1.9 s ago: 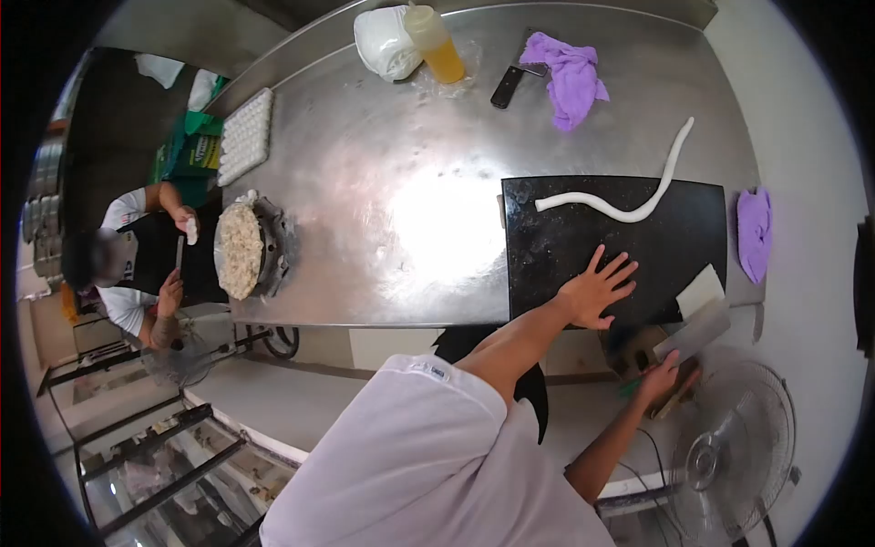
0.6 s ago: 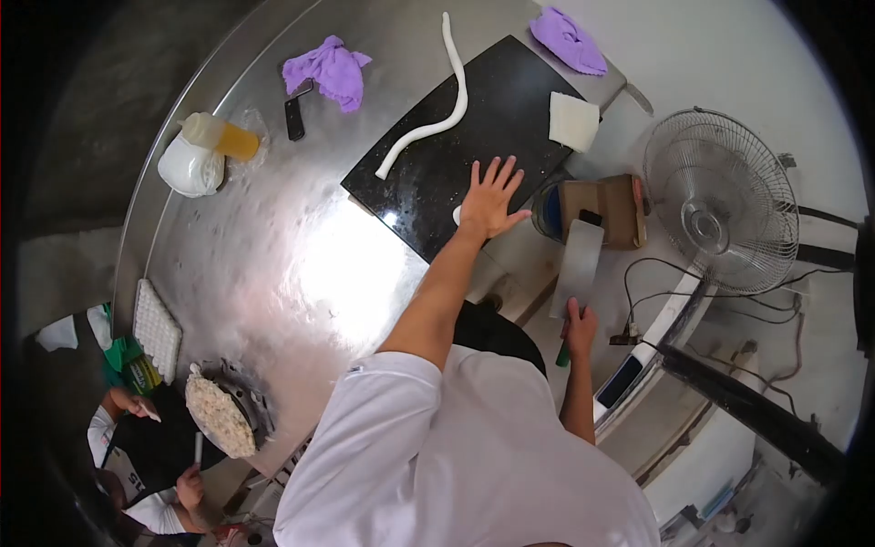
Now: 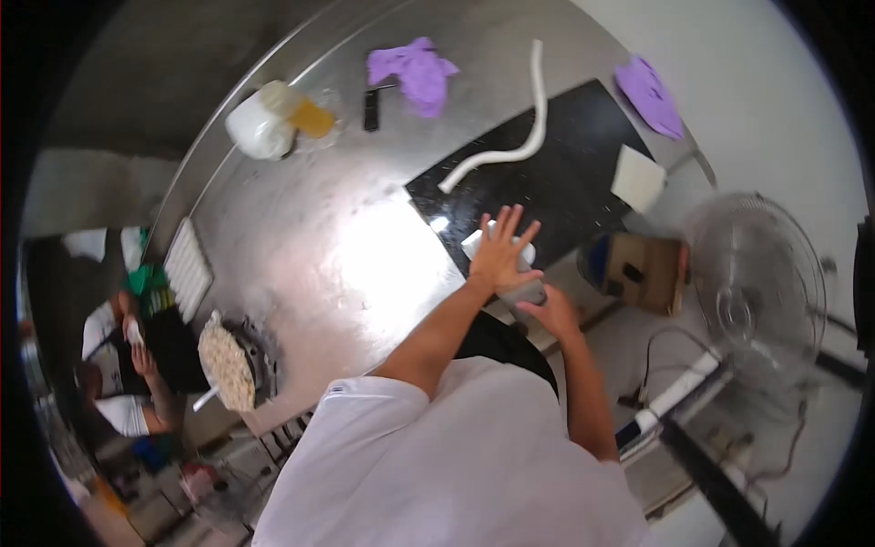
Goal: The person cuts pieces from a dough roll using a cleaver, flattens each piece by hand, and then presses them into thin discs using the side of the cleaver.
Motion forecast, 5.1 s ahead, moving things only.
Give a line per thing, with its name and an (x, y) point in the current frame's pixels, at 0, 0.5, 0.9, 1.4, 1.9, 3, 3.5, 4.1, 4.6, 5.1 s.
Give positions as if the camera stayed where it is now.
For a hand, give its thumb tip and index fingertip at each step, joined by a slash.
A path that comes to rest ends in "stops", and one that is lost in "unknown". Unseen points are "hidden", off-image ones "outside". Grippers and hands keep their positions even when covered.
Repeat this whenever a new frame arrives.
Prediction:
cleaver with green handle: (506, 271) (533, 222) (533, 224) (543, 225) (539, 227) (538, 238) (538, 245) (555, 230) (564, 222) (558, 232)
left hand: (542, 265)/(534, 213) (563, 238)/(571, 187) (558, 245)/(577, 196) (566, 249)/(595, 202) (567, 250)/(586, 197) (562, 254)/(589, 209) (559, 268)/(589, 226) (586, 252)/(606, 201) (595, 239)/(607, 183) (576, 249)/(605, 210)
right hand: (513, 304)/(522, 288) (529, 264)/(560, 245) (526, 269)/(555, 254) (534, 270)/(563, 254) (537, 276)/(564, 255) (541, 286)/(568, 262) (540, 292)/(568, 268) (570, 277)/(590, 249) (581, 267)/(596, 235) (565, 278)/(584, 248)

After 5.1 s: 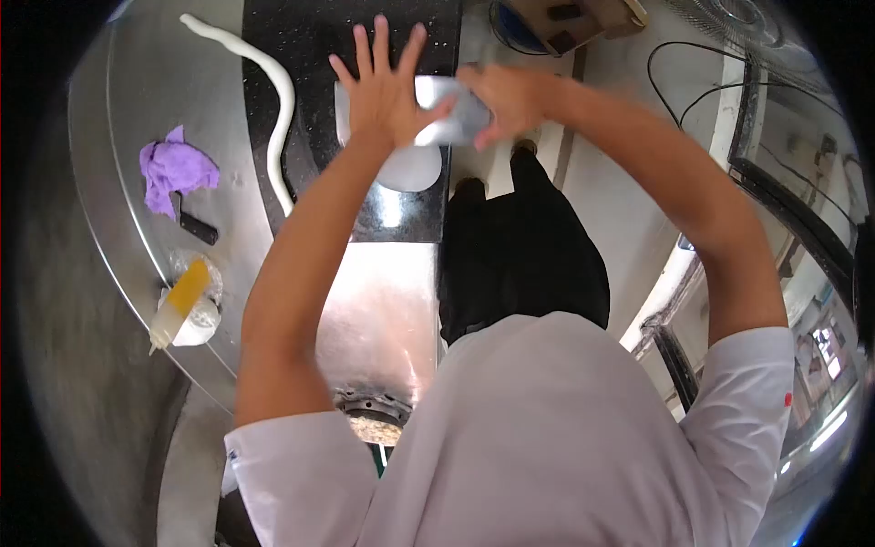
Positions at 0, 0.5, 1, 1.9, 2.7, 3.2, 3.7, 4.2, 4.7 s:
cleaver with green handle: (414, 111) (416, 144) (404, 118) (449, 104) (406, 87) (457, 230) (458, 202) stops
small white dough piece: (409, 165) (409, 165) (409, 165) (409, 165) (409, 176) (360, 175) (307, 202) (324, 254) (326, 269)
left hand: (456, 96)/(429, 26) (460, 153)/(447, 75) (434, 127)/(447, 55) (406, 155)/(440, 131) (404, 140)/(414, 125) (361, 170)/(355, 165) (300, 200)/(282, 188) (331, 254)/(311, 255) (329, 265)/(321, 271)
right hand: (480, 142)/(464, 83) (481, 178)/(474, 122) (457, 168)/(466, 110) (483, 153)/(483, 123) (448, 122)/(455, 91) (498, 264)/(504, 233) (489, 241)/(494, 214) (489, 235)/(494, 212) (494, 240)/(498, 219)

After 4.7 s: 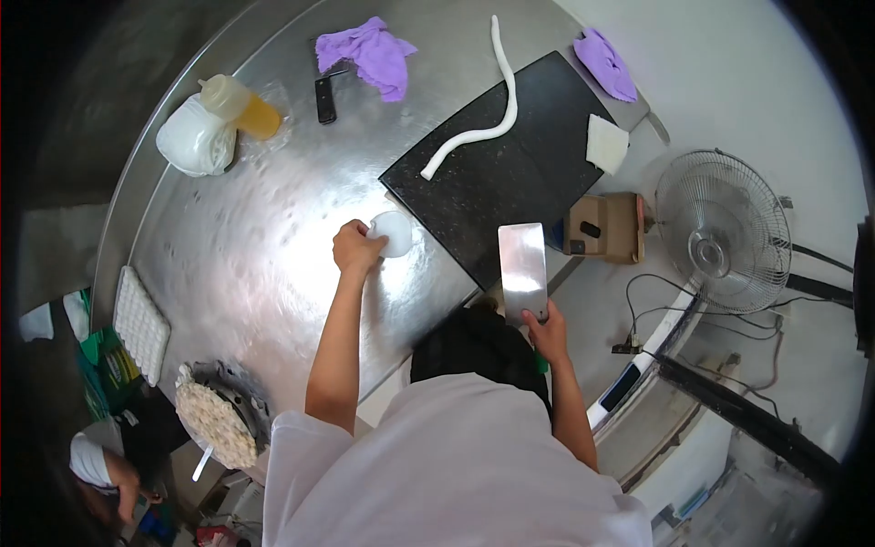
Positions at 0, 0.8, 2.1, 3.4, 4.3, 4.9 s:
cleaver with green handle: (522, 272) (524, 271) (566, 189) (495, 155) (595, 225) (610, 228)
small white dough piece: (391, 234) (392, 234) (559, 87) stops
small white dough piece: hidden hidden hidden (448, 175) (526, 209) (519, 224)
left hand: (382, 237)/(368, 235) (371, 221)/(372, 221) (546, 83)/(539, 73) (449, 184)/(444, 176) (522, 204)/(525, 199) (517, 216)/(520, 187)
right hand: (523, 309)/(529, 300) (523, 307)/(530, 299) (590, 216)/(595, 217) (541, 167)/(542, 155) (588, 261)/(594, 256) (601, 259)/(604, 258)

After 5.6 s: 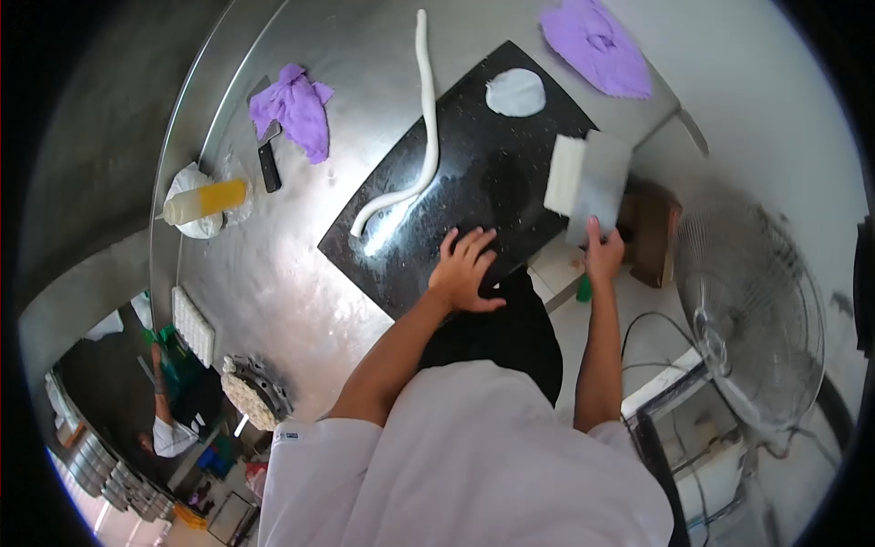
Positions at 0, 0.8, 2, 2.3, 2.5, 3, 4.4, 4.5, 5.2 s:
cleaver with green handle: (599, 189) (584, 272) (461, 265) (453, 287) (461, 266) (467, 255) (475, 272) (474, 261) (463, 272)
left hand: (500, 299)/(491, 250) (499, 292)/(499, 262) (491, 262)/(500, 212) (483, 295)/(503, 244) (495, 285)/(516, 233) (498, 282)/(530, 231) (496, 306)/(538, 268) (505, 283)/(539, 238) (495, 296)/(524, 245)
right hand: (586, 212)/(595, 217) (560, 298)/(563, 311) (474, 303)/(503, 282) (452, 323)/(482, 299) (463, 313)/(496, 289) (465, 305)/(498, 286) (470, 323)/(502, 303) (482, 306)/(514, 284) (470, 320)/(499, 290)

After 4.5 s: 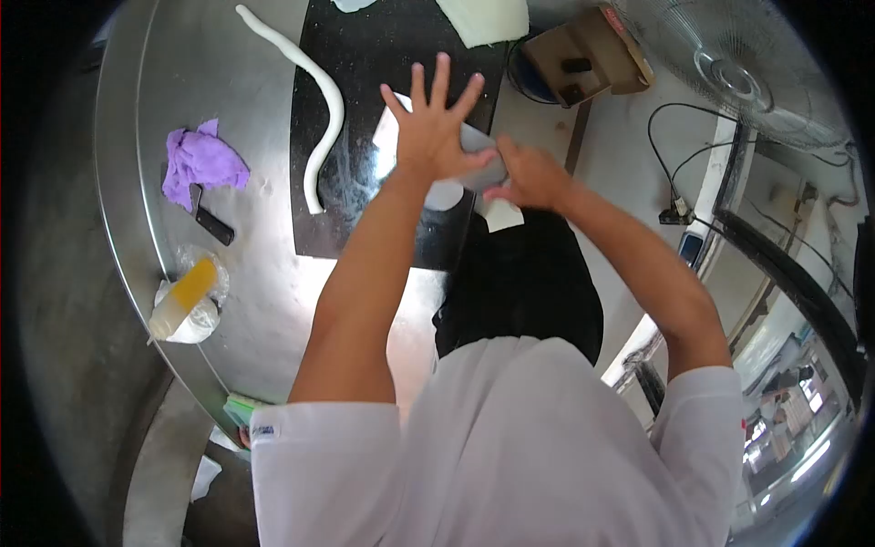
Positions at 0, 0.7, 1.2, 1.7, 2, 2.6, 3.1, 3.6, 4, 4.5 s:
cleaver with green handle: (443, 146) (442, 166) (450, 160) (446, 137) (450, 151) (450, 118) (444, 157) (437, 140) (440, 134) (496, 177)
left hand: (491, 146)/(484, 73) (491, 166)/(477, 93) (501, 156)/(486, 84) (499, 127)/(475, 60) (497, 142)/(480, 73) (498, 112)/(474, 40) (484, 159)/(482, 89) (476, 153)/(492, 83) (488, 133)/(499, 65) (440, 167)/(493, 158)
right hand: (488, 188)/(502, 144) (486, 211)/(493, 162) (496, 192)/(501, 145) (504, 171)/(501, 121) (501, 183)/(499, 134) (503, 154)/(499, 105) (492, 201)/(493, 148) (480, 187)/(493, 136) (487, 177)/(496, 125) (510, 223)/(521, 185)

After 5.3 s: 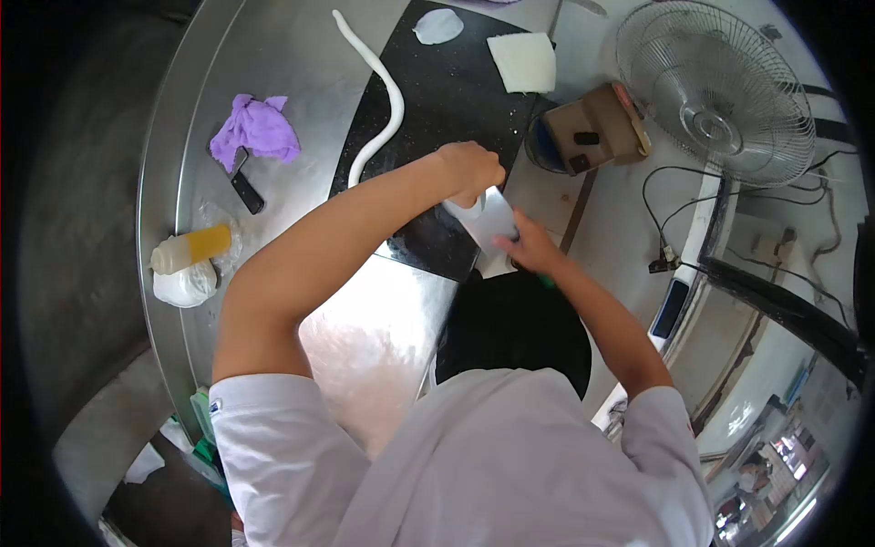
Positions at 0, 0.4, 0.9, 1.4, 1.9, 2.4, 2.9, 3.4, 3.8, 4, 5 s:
cleaver with green handle: (484, 219) (508, 209) (500, 140) (494, 122) (500, 114) (469, 116) (458, 133) (396, 169) (367, 178) (356, 172) (571, 60)
small white dough piece: (439, 26) (439, 26) (439, 26) (453, 39) (461, 38) (307, 223) (236, 436) (236, 436) (236, 436) (236, 436) hidden
small white dough piece: (458, 204) (462, 161) (459, 33) (454, 46) (462, 39) (310, 221) (236, 436) (236, 436) (236, 436) (236, 436) hidden
left hand: (464, 187)/(472, 180) (437, 165)/(451, 147) (449, 21)/(444, 7) (437, 26)/(452, 1) (445, 26)/(450, 18) (286, 234)/(275, 243) (230, 442)/(236, 449) (337, 233)/(322, 216) (348, 195)/(342, 185) (341, 185)/(335, 181) (504, 166)/(463, 127)
right hand: (494, 236)/(503, 209) (532, 244)/(542, 223) (536, 162)/(542, 151) (534, 135)/(531, 124) (530, 132)/(524, 125) (499, 139)/(496, 126) (480, 166)/(482, 152) (439, 186)/(442, 169) (418, 181)/(415, 170) (392, 174)/(387, 160) (572, 102)/(571, 106)

